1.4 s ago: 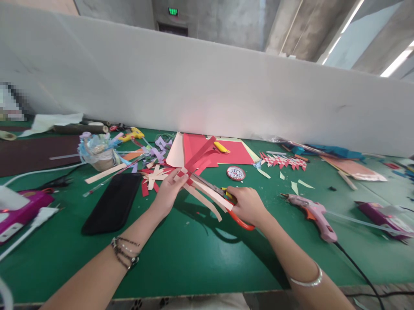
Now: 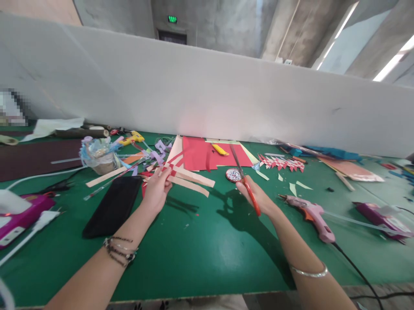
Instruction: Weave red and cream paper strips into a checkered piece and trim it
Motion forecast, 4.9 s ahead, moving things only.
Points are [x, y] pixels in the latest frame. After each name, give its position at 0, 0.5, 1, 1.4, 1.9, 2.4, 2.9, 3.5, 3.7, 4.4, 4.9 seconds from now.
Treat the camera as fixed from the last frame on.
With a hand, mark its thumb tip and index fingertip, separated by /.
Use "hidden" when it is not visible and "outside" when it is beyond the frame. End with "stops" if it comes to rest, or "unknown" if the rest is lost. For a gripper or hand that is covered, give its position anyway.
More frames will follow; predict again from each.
scissors with orange and yellow handles: [244, 180] [237, 180] [237, 189] [220, 198] stops
red and cream woven paper piece: [169, 171] [161, 164] [180, 171] [179, 173] [180, 174] [182, 175] [183, 176] [183, 177] stops
left hand: [174, 167]/[169, 169] [158, 161]/[156, 163] [181, 170]/[179, 172] [183, 174]/[180, 173] [184, 176]/[181, 174] [187, 179]/[183, 178] [188, 179]/[186, 178] [188, 176]/[184, 177] [187, 176]/[184, 174] [188, 177]/[185, 177] [190, 176]/[187, 178]
right hand: [236, 183]/[242, 189] [233, 183]/[236, 193] [228, 193]/[233, 192] [213, 205]/[220, 198] [214, 203]/[222, 199] [216, 202]/[223, 197] [215, 202]/[223, 199] [215, 202]/[223, 199] [216, 202]/[223, 198] [216, 203]/[225, 202] [216, 203]/[228, 205]

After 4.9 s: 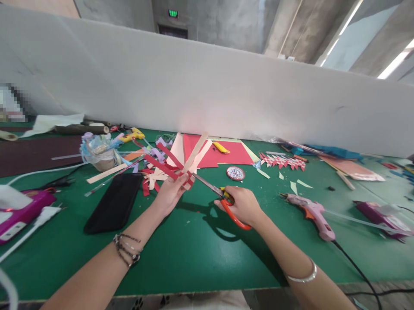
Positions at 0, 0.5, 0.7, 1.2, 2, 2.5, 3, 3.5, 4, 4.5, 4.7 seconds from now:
scissors with orange and yellow handles: [223, 195] [223, 196] [224, 195] [224, 196] [230, 193] [230, 189] [240, 177] [247, 176] [243, 179] [264, 171] [268, 171]
red and cream woven paper piece: [186, 177] [185, 176] [186, 176] [184, 176] [174, 172] [166, 163] [163, 162] [194, 179] [200, 185] [222, 163] [228, 159]
left hand: [191, 174]/[188, 175] [190, 173]/[188, 175] [190, 174]/[188, 174] [189, 173]/[186, 175] [174, 164]/[172, 166] [176, 165]/[168, 169] [170, 165]/[171, 163] [196, 184]/[194, 185] [203, 190]/[201, 196] [200, 198]/[202, 200] [198, 192]/[200, 196]
right hand: [216, 201]/[228, 202] [216, 201]/[229, 203] [217, 200]/[229, 201] [216, 199]/[231, 203] [222, 195]/[235, 200] [223, 193]/[234, 196] [234, 181]/[238, 187] [234, 180]/[232, 179] [224, 189]/[234, 189] [243, 175]/[252, 178] [247, 172]/[255, 177]

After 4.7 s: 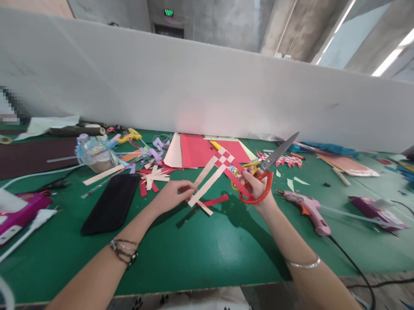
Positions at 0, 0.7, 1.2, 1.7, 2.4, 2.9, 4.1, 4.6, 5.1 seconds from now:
scissors with orange and yellow handles: [263, 169] [252, 172] [240, 177] [241, 175] [227, 186] [247, 177] [223, 197] stops
red and cream woven paper piece: [224, 158] [215, 161] [204, 166] [208, 162] [194, 170] [168, 159] [167, 155] [166, 156] [172, 158]
left hand: [195, 192]/[197, 196] [180, 171]/[194, 172] [190, 179]/[189, 184] [169, 166]/[179, 172] [194, 178]/[200, 185] [167, 166]/[172, 171] [167, 161]/[170, 171] [167, 161]/[169, 171] [169, 163]/[173, 172]
right hand: [243, 171]/[251, 176] [235, 176]/[242, 179] [224, 183]/[231, 186] [225, 182]/[233, 183] [210, 194]/[219, 194] [235, 177]/[233, 185] [212, 204]/[228, 204] stops

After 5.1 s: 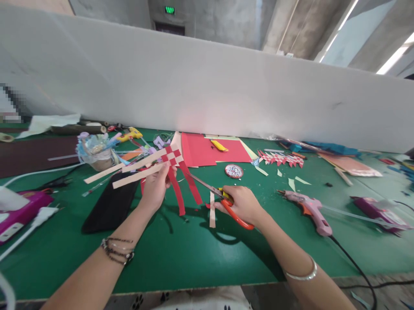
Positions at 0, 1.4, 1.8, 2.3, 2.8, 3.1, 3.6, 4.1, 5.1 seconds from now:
scissors with orange and yellow handles: [224, 197] [224, 197] [225, 196] [231, 188] [222, 199] [221, 199] [220, 199] [221, 200] [232, 186]
left hand: [169, 162]/[173, 171] [173, 165]/[178, 172] [172, 164]/[177, 171] [168, 161]/[170, 167] [176, 166]/[175, 173] [179, 167]/[178, 175] [181, 168]/[178, 177] [180, 168]/[177, 178] [174, 168]/[172, 171]
right hand: [213, 203]/[230, 203] [213, 203]/[231, 206] [214, 201]/[231, 206] [221, 194]/[234, 197] [213, 211]/[227, 206] [212, 211]/[228, 208] [212, 212]/[228, 209] [213, 212]/[231, 209] [222, 188]/[236, 196]

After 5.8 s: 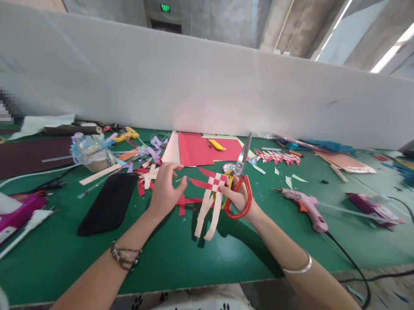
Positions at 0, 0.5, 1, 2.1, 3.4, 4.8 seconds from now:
scissors with orange and yellow handles: [238, 176] [236, 176] [228, 180] [223, 194] stops
red and cream woven paper piece: [216, 183] [213, 184] [194, 169] [176, 157] stops
left hand: [184, 177]/[186, 171] [207, 191]/[206, 195] [190, 175]/[190, 176] [173, 165]/[168, 163] stops
right hand: [218, 187]/[229, 188] [216, 189]/[226, 190] [220, 189]/[228, 194] [213, 201]/[230, 200] [214, 204]/[229, 201] [215, 204]/[229, 200]

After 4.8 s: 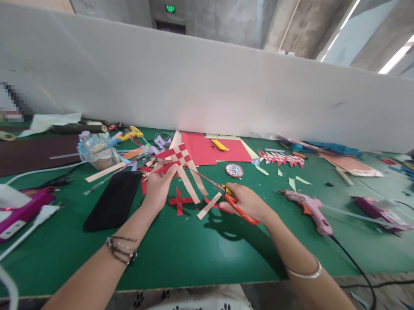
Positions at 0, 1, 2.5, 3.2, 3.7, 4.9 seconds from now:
scissors with orange and yellow handles: [227, 194] [228, 193] [230, 192] [234, 184] [225, 196] [225, 197]
right hand: [218, 204]/[231, 200] [218, 204]/[234, 201] [221, 199]/[238, 201] [225, 193]/[236, 192] [216, 208]/[231, 204] [216, 208]/[233, 206]

